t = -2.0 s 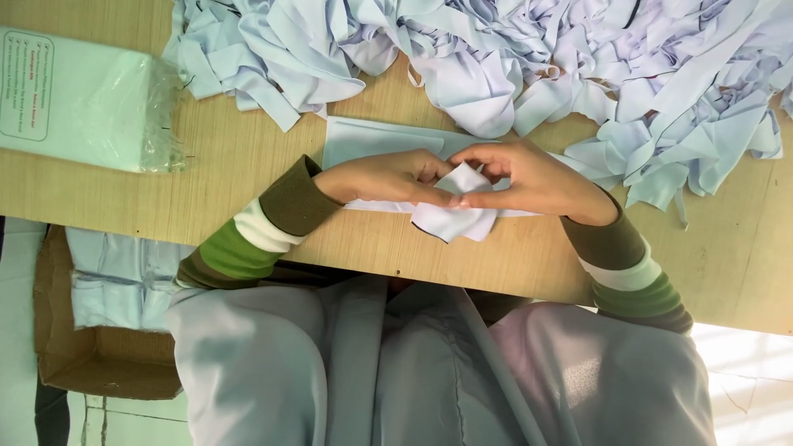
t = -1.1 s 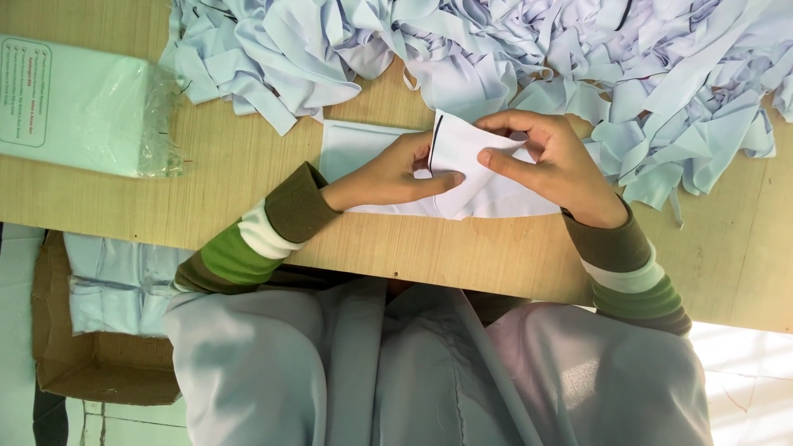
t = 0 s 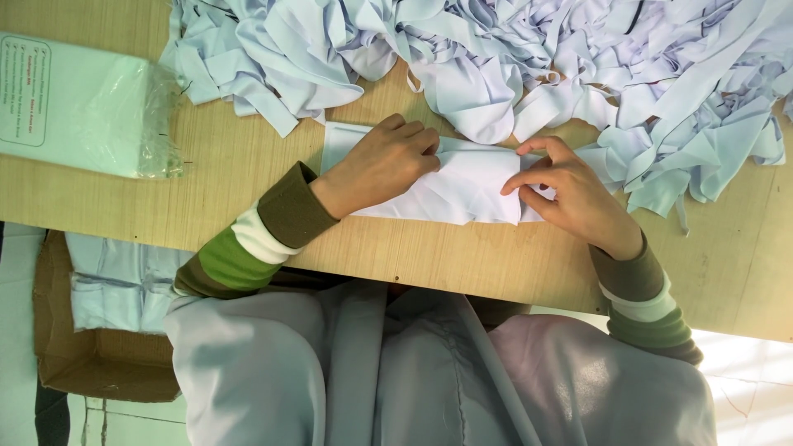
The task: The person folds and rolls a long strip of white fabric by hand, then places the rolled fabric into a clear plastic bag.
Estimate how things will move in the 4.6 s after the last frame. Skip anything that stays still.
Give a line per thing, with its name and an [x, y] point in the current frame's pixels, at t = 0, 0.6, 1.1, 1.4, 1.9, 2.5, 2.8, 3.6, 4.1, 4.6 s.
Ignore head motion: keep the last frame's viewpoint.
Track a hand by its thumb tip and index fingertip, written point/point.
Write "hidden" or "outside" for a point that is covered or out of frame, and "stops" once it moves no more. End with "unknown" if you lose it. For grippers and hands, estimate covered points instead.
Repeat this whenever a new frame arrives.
white fabric piece with black edge: [477, 183] [478, 184] [475, 185] [476, 185] [482, 185] [506, 192] stops
tapered white fabric piece: hidden hidden hidden hidden hidden [612, 149] [667, 120] [661, 137] [633, 149] [581, 113]
left hand: [423, 159]/[426, 167] [433, 160]/[433, 145] [429, 154]/[431, 147] [434, 155]/[437, 139] [460, 192]/[460, 166] [566, 182]/[573, 152] [651, 111]/[653, 107] [638, 109]/[605, 114] [525, 154]/[508, 132] [483, 140]/[470, 122]
right hand: [525, 191]/[508, 191] [535, 178]/[523, 171] [515, 185]/[511, 161] [517, 189]/[513, 176] [519, 191]/[514, 179] [635, 138]/[630, 144] [687, 97]/[681, 105] [687, 120]/[675, 134] [744, 139]/[733, 155] [669, 92]/[654, 103]

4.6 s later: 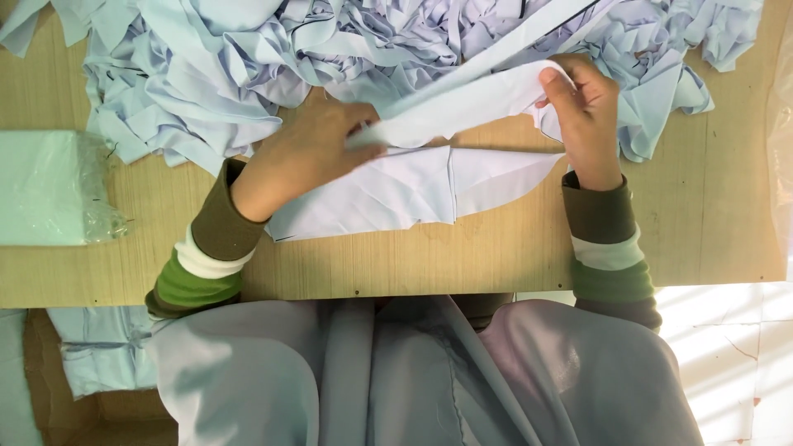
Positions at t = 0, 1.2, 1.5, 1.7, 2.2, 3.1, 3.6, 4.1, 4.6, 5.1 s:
tapered white fabric piece: [471, 105] [574, 39] [523, 61] [526, 67] [503, 142] [476, 178] [475, 179] [468, 183] stops
long white fabric strip: hidden hidden hidden hidden hidden hidden hidden [502, 108] [528, 103] [467, 116]
left hand: [383, 149]/[372, 134] [447, 71]/[468, 67] [476, 120]/[485, 61] [456, 94]/[472, 78] [474, 173]/[502, 92] [422, 185]/[413, 180] [400, 185]/[393, 177] [432, 181]/[438, 159] [446, 146]/[458, 100] [427, 119]/[425, 106]
right hand: [547, 70]/[541, 82] [596, 53]/[589, 45] [530, 90]/[514, 64] [544, 83]/[536, 79] [515, 151]/[530, 136] [527, 176]/[531, 175] [524, 168]/[530, 158] [514, 104]/[519, 99] [591, 90]/[595, 57] [488, 113]/[508, 110]

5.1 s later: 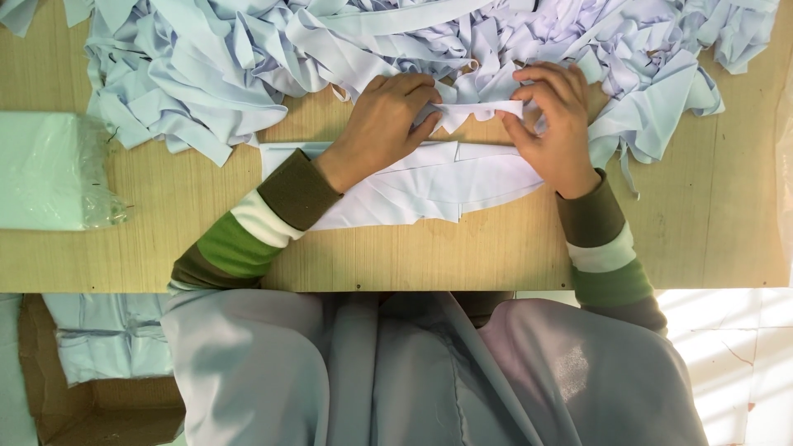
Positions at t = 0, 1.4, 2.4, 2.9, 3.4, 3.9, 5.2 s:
long white fabric strip: [477, 111] [485, 145] [487, 151] [474, 136] [459, 142] [414, 175] [428, 53]
left hand: [436, 114]/[435, 100] [465, 158]/[476, 136] [333, 173]/[295, 193] [347, 169]/[334, 164] [346, 130]/[303, 137] [452, 272]/[463, 277] [328, 9]/[316, 7]
right hand: [499, 109]/[519, 107] [516, 151]/[515, 144] [687, 138]/[706, 114] [632, 100]/[647, 83] [589, 107]/[588, 76] [449, 175]/[456, 114] [573, 85]/[582, 50]

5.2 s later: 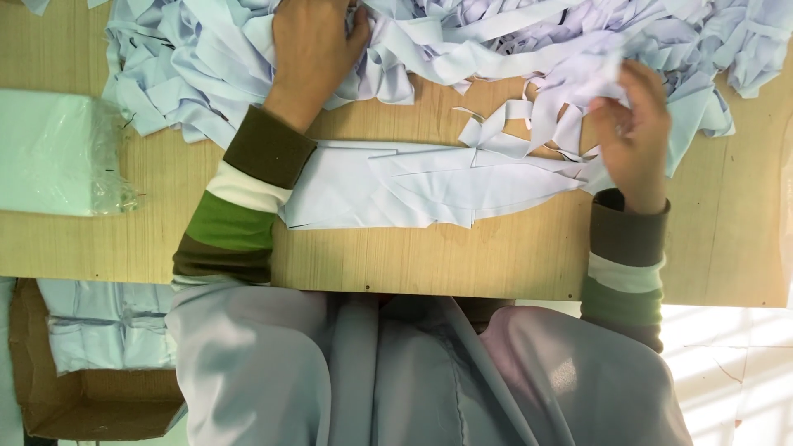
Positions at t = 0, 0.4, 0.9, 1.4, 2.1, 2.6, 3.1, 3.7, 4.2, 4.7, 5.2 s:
long narrow white fabric strip: [582, 77] [569, 96] [582, 129] [554, 137] [483, 188] [495, 153] [386, 88] [472, 152] [350, 139] [421, 160] hidden
left hand: [356, 9]/[345, 7] [417, 88]/[437, 42] [458, 139]/[460, 115] [443, 102]/[426, 75] [469, 204]/[490, 169] [448, 109]/[399, 130] [226, 67]/[241, 118] [386, 195]/[353, 206] [305, 79]/[307, 84] [412, 145]/[392, 138] unknown
right hand: [596, 99]/[607, 66] [577, 116]/[603, 86] [591, 101]/[565, 133] [559, 146]/[575, 105] [536, 218]/[500, 216] [557, 122]/[550, 116] [608, 96]/[626, 94] [593, 108]/[618, 73] [733, 86]/[707, 76] [577, 118]/[557, 108] [540, 132]/[559, 99]

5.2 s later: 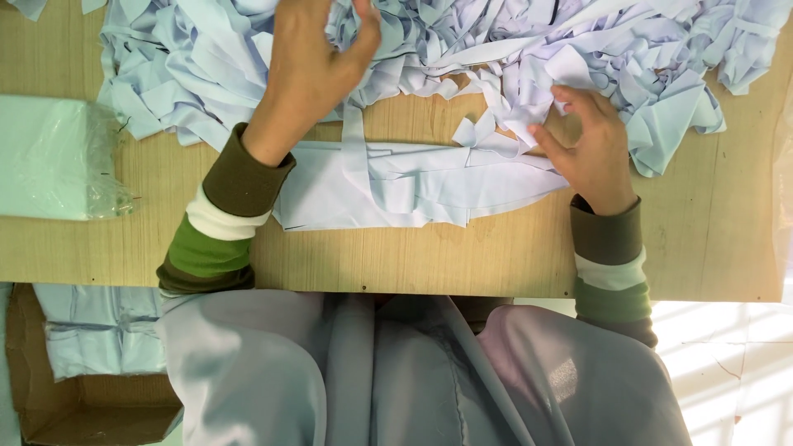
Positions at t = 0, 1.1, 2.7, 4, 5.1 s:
curved white fabric piece: hidden [596, 128] [515, 128] [493, 193] [409, 172]
right hand: [533, 128]/[551, 94] [656, 155]/[623, 121] [519, 129]/[518, 109] [515, 173]/[522, 168] [463, 169]/[460, 156]

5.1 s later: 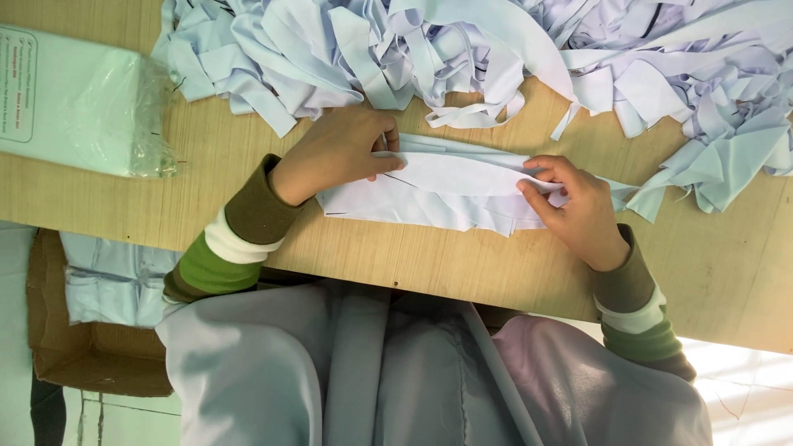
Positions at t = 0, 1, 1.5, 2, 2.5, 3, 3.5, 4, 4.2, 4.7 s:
curved white fabric piece: [461, 175] [479, 170] [487, 176] stops
small white fabric scrap: hidden hidden hidden hidden [678, 103] [710, 108] [699, 141] [556, 171] [509, 193] [483, 210]
left hand: [397, 166]/[390, 160] [466, 212]/[485, 153] [498, 203]/[503, 148] [629, 134]/[654, 105] [644, 96]/[673, 82] [666, 45]/[703, 62] [689, 123]/[709, 159] [526, 169]/[539, 191] [472, 195]/[493, 195] [450, 197]/[478, 205]
right hand: [527, 183]/[528, 170] [501, 192]/[496, 151] [585, 163]/[611, 114] [654, 115]/[694, 82] [698, 110]/[684, 104] [736, 140]/[760, 102] [675, 152]/[701, 103] [614, 194]/[601, 194] [548, 197]/[550, 159] [505, 225]/[494, 220]

